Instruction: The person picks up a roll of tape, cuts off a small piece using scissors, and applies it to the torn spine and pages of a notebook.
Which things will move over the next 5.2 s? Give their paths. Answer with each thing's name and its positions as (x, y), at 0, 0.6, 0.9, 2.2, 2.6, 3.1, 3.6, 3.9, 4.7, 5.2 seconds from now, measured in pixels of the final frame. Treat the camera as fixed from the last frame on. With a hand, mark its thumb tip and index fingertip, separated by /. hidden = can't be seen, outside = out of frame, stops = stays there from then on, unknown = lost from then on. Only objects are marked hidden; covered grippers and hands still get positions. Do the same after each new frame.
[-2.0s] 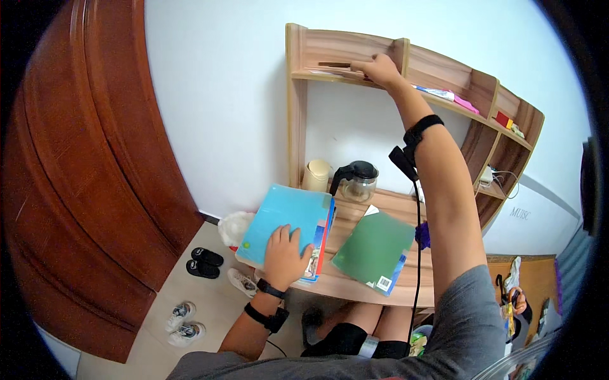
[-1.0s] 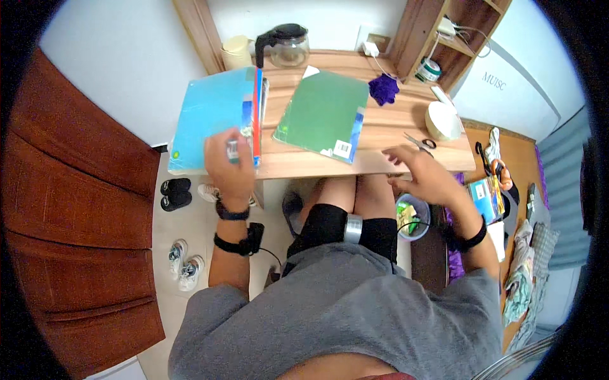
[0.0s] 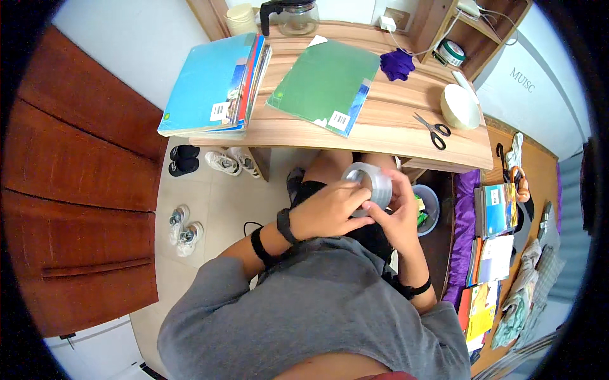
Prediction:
roll of clear tape: (367, 187) (410, 187) (414, 191) (399, 201) (402, 208) (408, 196) (410, 192) (405, 191) (403, 206) (403, 205)
green notebook: (324, 85) (325, 84) (329, 93) (328, 104) stops
left hand: (371, 221)/(366, 203) (309, 116)/(289, 97) (309, 157)/(297, 128) (384, 210)/(398, 184) (386, 224)/(399, 195) (379, 226)/(390, 205) (380, 224)/(391, 211) (377, 222)/(388, 211) (368, 236)/(373, 215) (364, 233)/(375, 220)
right hand: (364, 205)/(383, 169) (413, 191)/(425, 170) (416, 194)/(427, 177) (433, 213)/(417, 166) (428, 212)/(430, 170) (413, 217)/(436, 194) (421, 213)/(434, 205) (425, 208)/(434, 205) (420, 219)/(433, 208) (407, 225)/(424, 216)

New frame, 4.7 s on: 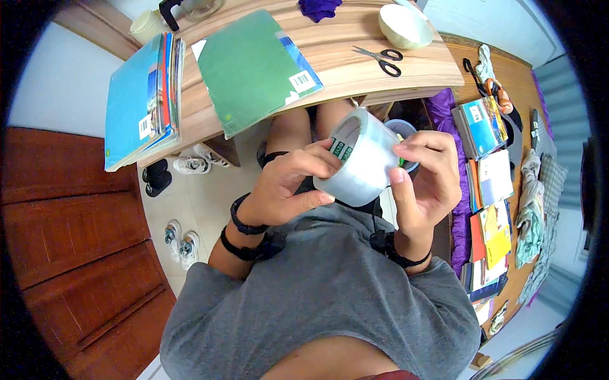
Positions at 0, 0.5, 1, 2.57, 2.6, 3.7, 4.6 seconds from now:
roll of clear tape: (357, 158) (359, 156) (349, 151) (338, 126) (337, 124) (371, 132) (366, 137)
left hand: (332, 202)/(327, 178) (328, 198)/(332, 182) (322, 188)/(333, 183) (320, 140)/(326, 102) (321, 142)/(326, 100) (364, 167)/(355, 114) (363, 181)/(349, 112)
right hand: (384, 167)/(397, 149) (371, 178)/(386, 163) (374, 168)/(386, 159) (425, 134)/(426, 126) (428, 135)/(431, 123) (384, 153)/(373, 147) (374, 175)/(371, 147)

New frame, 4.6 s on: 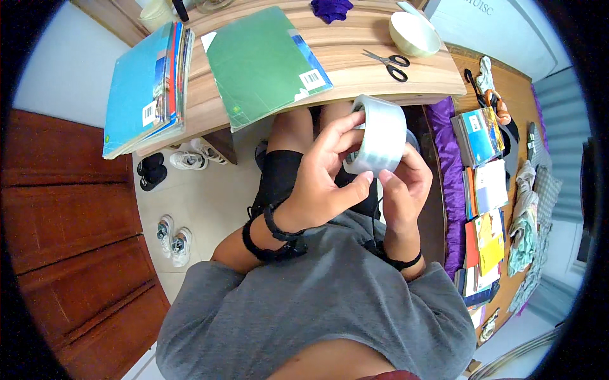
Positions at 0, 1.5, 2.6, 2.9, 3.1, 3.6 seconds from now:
roll of clear tape: (377, 136) (376, 146) (381, 173) (380, 169) (368, 154) (359, 154)
left hand: (372, 178)/(361, 111) (375, 185)/(367, 132) (383, 214)/(389, 151) (373, 199)/(380, 153) (368, 182)/(367, 139) (366, 184)/(366, 140)
right hand: (382, 174)/(380, 146) (414, 138)/(388, 129) (414, 133)/(388, 140) (410, 127)/(382, 134) (402, 131)/(400, 118) (371, 166)/(378, 150)

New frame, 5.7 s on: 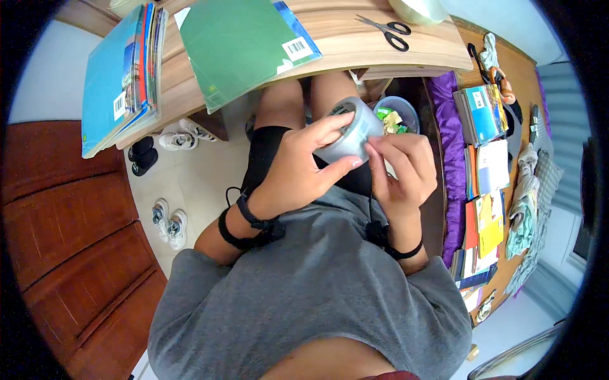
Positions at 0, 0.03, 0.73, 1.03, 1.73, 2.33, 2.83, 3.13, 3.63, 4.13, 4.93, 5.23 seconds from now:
roll of clear tape: (350, 132) (350, 132) (342, 141) (342, 147) (339, 144) (336, 169) (335, 166) (333, 170) (321, 177) (321, 182) hidden hidden
left hand: (354, 162)/(352, 114) (355, 162)/(352, 113) (344, 162)/(342, 125) (348, 164)/(348, 129) (345, 163)/(342, 126) (340, 180)/(344, 151) (340, 181)/(339, 147) (335, 183)/(336, 153) (324, 184)/(324, 164) (318, 183)/(321, 166) (341, 259)/(330, 241) (322, 202)/(309, 194)
right hand: (367, 146)/(376, 142) (366, 146)/(375, 142) (367, 144)/(372, 139) (356, 153)/(372, 145) (358, 151)/(367, 145) (361, 162)/(361, 162) (350, 170)/(364, 170) (349, 174)/(359, 172) (334, 175)/(346, 174) (331, 170)/(340, 172) (327, 169)/(338, 172) (329, 177)/(338, 177)

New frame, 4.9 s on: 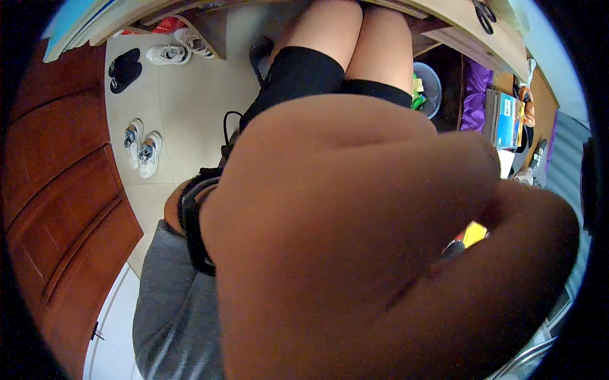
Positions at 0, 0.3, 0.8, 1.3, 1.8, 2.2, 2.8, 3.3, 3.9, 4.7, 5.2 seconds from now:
left hand: (450, 261)/(470, 239) (405, 161)/(396, 144) (374, 137)/(351, 125) (371, 149)/(357, 118) (366, 154)/(357, 120) (358, 159)/(353, 127) (359, 164)/(356, 140) (360, 158)/(352, 136) (353, 157)/(344, 129) (353, 166)/(356, 134) (350, 166)/(355, 130)
right hand: (363, 117)/(373, 124) (361, 126)/(371, 130) (373, 117)/(382, 124) (390, 120)/(391, 130) (383, 130)/(387, 132) (379, 137)/(381, 139) (379, 134)/(380, 150) (367, 122)/(379, 135) (367, 119)/(375, 127) (396, 109)/(397, 135) (401, 104)/(403, 124)

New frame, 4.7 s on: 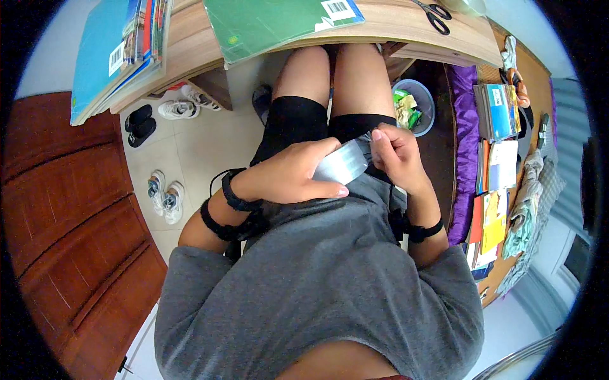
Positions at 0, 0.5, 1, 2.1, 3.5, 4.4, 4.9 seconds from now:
roll of clear tape: (341, 163) (336, 162) (338, 174) (333, 164) (321, 171) (348, 143) (356, 128)
left hand: (343, 193)/(341, 165) (340, 194)/(338, 162) (338, 207)/(337, 172) (337, 195)/(333, 163) (304, 206)/(312, 183) (336, 159)/(333, 142) (370, 158)/(376, 129)
right hand: (372, 132)/(380, 155) (372, 127)/(382, 144) (396, 134)/(385, 159) (355, 144)/(369, 156) (435, 106)/(428, 132) (391, 125)/(405, 134) (380, 127)/(399, 130)

